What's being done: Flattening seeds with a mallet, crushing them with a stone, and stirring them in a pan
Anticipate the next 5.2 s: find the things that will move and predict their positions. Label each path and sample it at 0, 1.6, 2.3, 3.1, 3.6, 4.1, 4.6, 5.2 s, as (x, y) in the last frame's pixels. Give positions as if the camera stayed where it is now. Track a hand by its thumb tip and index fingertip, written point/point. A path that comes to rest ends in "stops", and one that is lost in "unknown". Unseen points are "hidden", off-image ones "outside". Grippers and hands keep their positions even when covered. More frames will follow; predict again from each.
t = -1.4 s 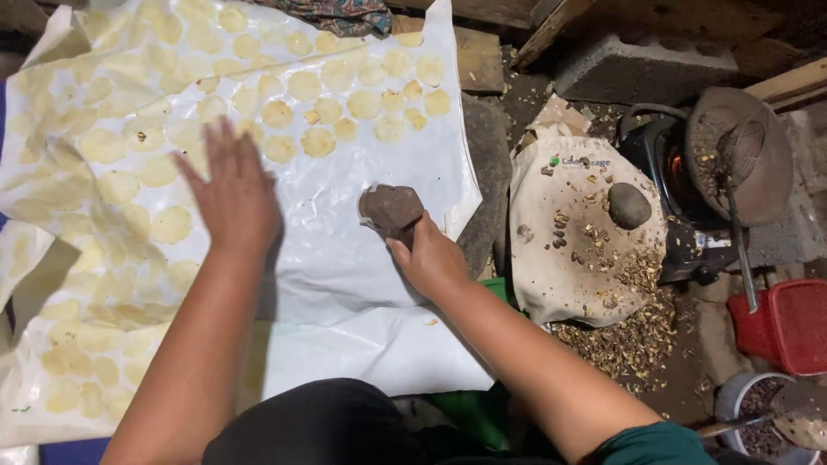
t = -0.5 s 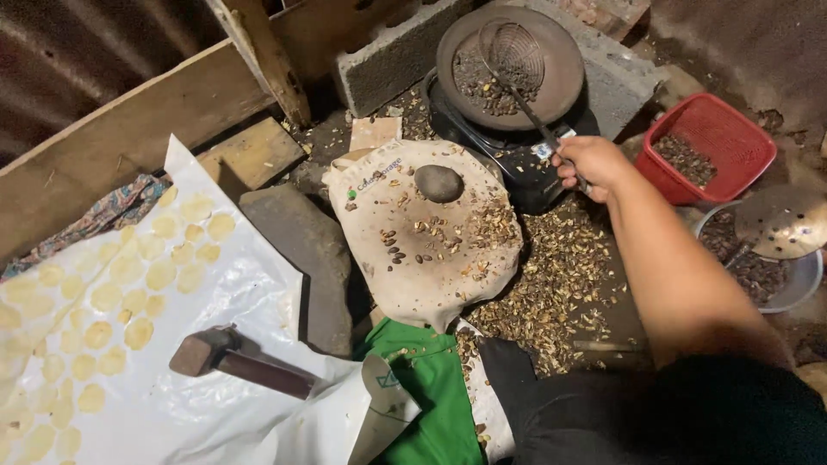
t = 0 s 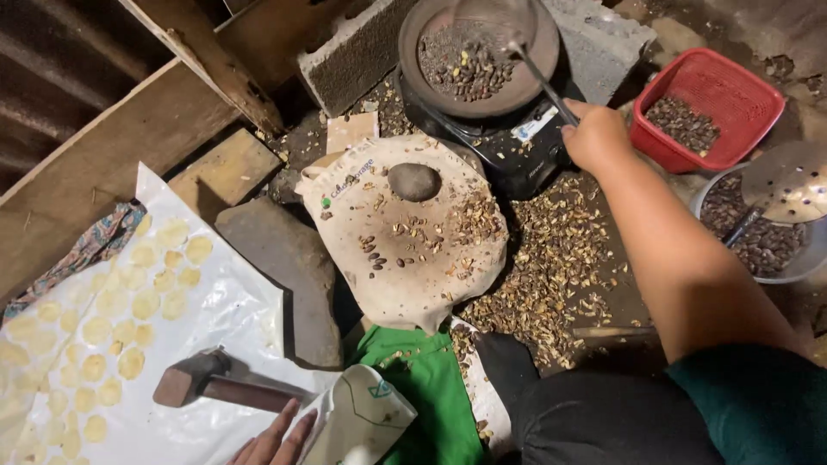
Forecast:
long-handled wire skimmer: (523, 57) (516, 66) (513, 76) (525, 62) (513, 85) (505, 68) (526, 103) (503, 84)
left hand: (302, 446)/(310, 415) outside/(291, 450) outside/(289, 443) outside/(285, 444) outside/(284, 446) outside/(280, 452) outside/(292, 445) (304, 375)/(318, 329)
right hand: (569, 131)/(559, 105) (582, 132)/(564, 103) (614, 142)/(592, 120) (566, 138)/(563, 107) (563, 162)/(555, 137) (557, 141)/(550, 114) (600, 180)/(588, 151) (522, 149)/(505, 127)

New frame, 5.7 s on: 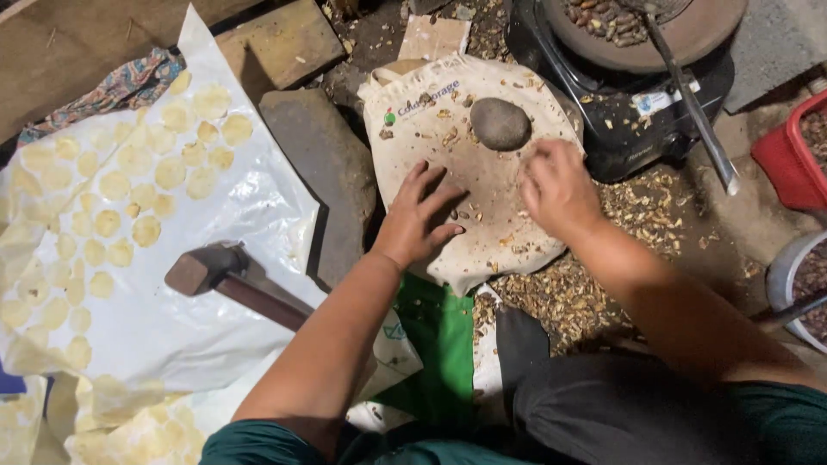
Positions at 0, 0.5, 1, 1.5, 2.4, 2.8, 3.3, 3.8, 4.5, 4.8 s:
round grey stone: (500, 124) (495, 125) (464, 150) (468, 162) (455, 169) (440, 170) (453, 161) (460, 167) (436, 151) (433, 150)
left hand: (465, 231)/(461, 188) (470, 175)/(456, 169) (445, 181)/(438, 165) (452, 181)/(438, 165) (440, 181)/(434, 173) (433, 190)/(418, 168) (435, 178)/(428, 176) (440, 187)/(428, 169) (425, 181)/(417, 170) (425, 180)/(418, 175)
right hand: (525, 174)/(533, 167) (484, 149)/(489, 114) (464, 169)/(472, 136) (471, 174)/(473, 146) (458, 192)/(450, 165) (448, 193)/(439, 164) (460, 179)/(466, 153) (469, 182)/(467, 152) (440, 163)/(455, 141) (441, 162)/(451, 137)

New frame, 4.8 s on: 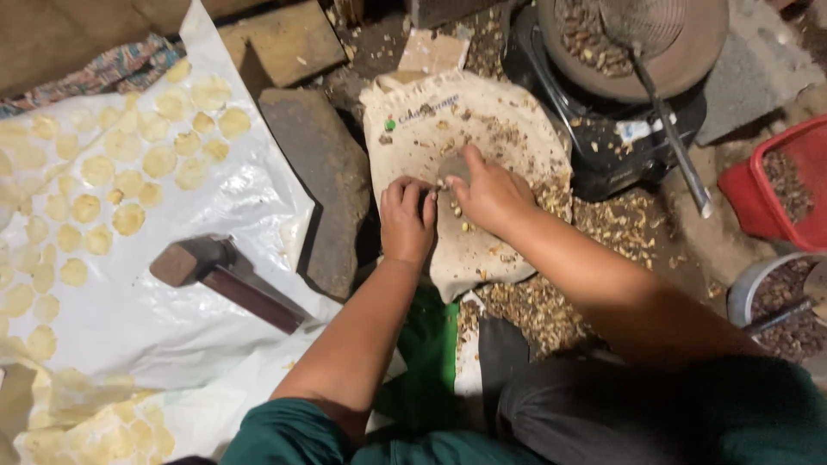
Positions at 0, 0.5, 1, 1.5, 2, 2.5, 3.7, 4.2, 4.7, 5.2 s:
round grey stone: (455, 169) (447, 170) (450, 186) (454, 177) (438, 179) (444, 187) (452, 181) (445, 188) (437, 191) (504, 180)
handful of seeds: (441, 187) (461, 217) hidden hidden hidden (428, 193) (491, 216) stops
left hand: (436, 196)/(429, 190) (431, 193)/(427, 192) (438, 202)/(423, 180) (426, 192)/(422, 187) (422, 198)/(415, 191) (426, 195)/(418, 190) (426, 214)/(433, 203) (435, 214)/(425, 206) (441, 221)/(415, 209) (464, 204)/(466, 199)
right hand: (455, 180)/(465, 157) (450, 187)/(453, 166) (455, 204)/(447, 176) (456, 201)/(447, 170) (443, 194)/(432, 166) (444, 202)/(440, 173) (458, 192)/(451, 162) (443, 198)/(443, 173) (440, 200)/(429, 176) (509, 257)/(507, 254)

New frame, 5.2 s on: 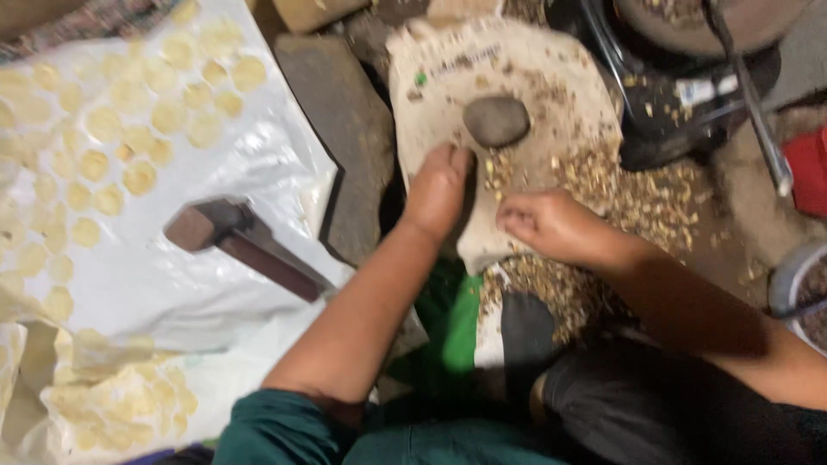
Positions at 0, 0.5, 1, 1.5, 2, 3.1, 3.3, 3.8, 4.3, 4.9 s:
handful of seeds: (494, 174) (494, 174) (494, 174) (495, 188) (495, 188) (457, 215) (460, 216) (457, 214) (478, 220) (495, 243)
left hand: (459, 167)/(462, 161) (438, 202)/(435, 199) (454, 208)/(456, 207) (497, 208)/(499, 199) (508, 214)/(503, 202) (461, 216)/(469, 207) (465, 212)/(469, 207) (457, 213)/(461, 199) (479, 219)/(475, 209) (491, 220)/(501, 229)
right hand: (507, 225)/(506, 222) (497, 285)/(499, 279) (511, 310)/(506, 308) (512, 215)/(516, 216) (569, 209)/(557, 193) (533, 202)/(528, 191) (547, 189)/(537, 187) (487, 192)/(494, 190) (491, 211)/(497, 213) (526, 250)/(518, 247)

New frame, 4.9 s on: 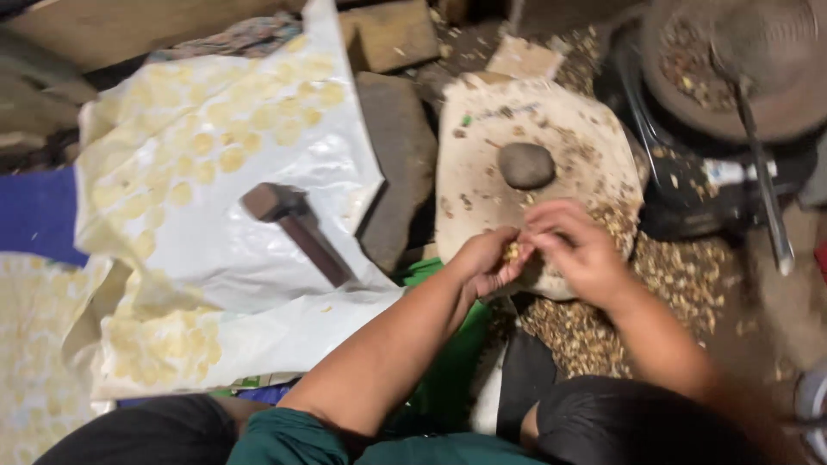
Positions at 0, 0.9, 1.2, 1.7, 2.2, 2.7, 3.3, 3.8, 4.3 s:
wooden-handled metal mallet: (291, 220) (275, 195) (301, 120) (314, 97) (277, 66) (319, 88) (251, 45) (308, 78) (307, 114)
handful of seeds: (513, 252) hidden hidden hidden (157, 149) stops
left hand: (514, 231)/(521, 241) (257, 155)/(259, 149) (295, 129)/(300, 126) (249, 134)/(253, 130) (304, 115)/(296, 116) (261, 136)/(259, 132) (303, 119)/(294, 104) (254, 143)/(247, 137) (261, 142)/(250, 139)
right hand: (534, 237)/(528, 234) (269, 217)/(288, 207) (281, 153)/(315, 141) (295, 125)/(334, 117) (266, 94)/(286, 104) (296, 109)/(333, 105) (233, 79)/(253, 108) (284, 103)/(330, 90) (287, 137)/(328, 126)

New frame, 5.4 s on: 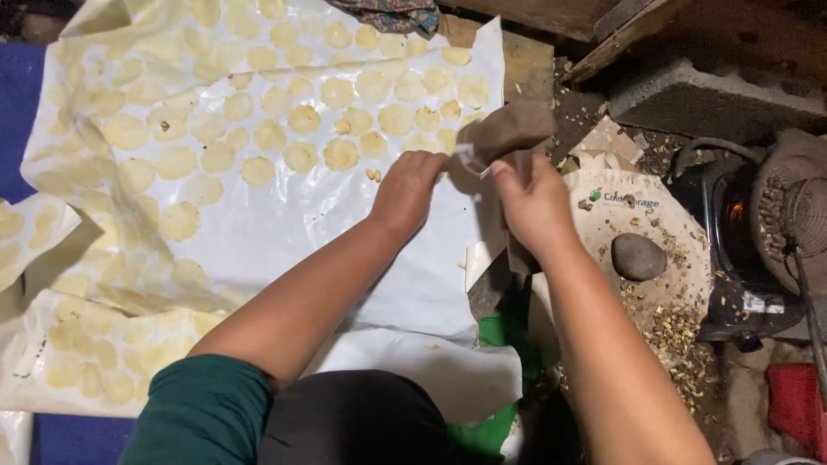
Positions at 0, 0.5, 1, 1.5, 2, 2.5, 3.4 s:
wooden-handled metal mallet: (509, 139) (468, 173) (471, 161) (442, 182) (563, 116) (441, 167) (440, 174)
left hand: (440, 174)/(450, 165) (379, 181)/(379, 171) (411, 187)/(405, 181) (382, 198)/(373, 182) (416, 182)/(416, 163) (331, 160)/(294, 129) (347, 174)/(309, 132)
right hand: (484, 171)/(505, 182) (458, 197)/(488, 197) (460, 187)/(481, 194) (432, 213)/(465, 202) (538, 155)/(539, 169) (431, 196)/(461, 192) (436, 200)/(462, 197)

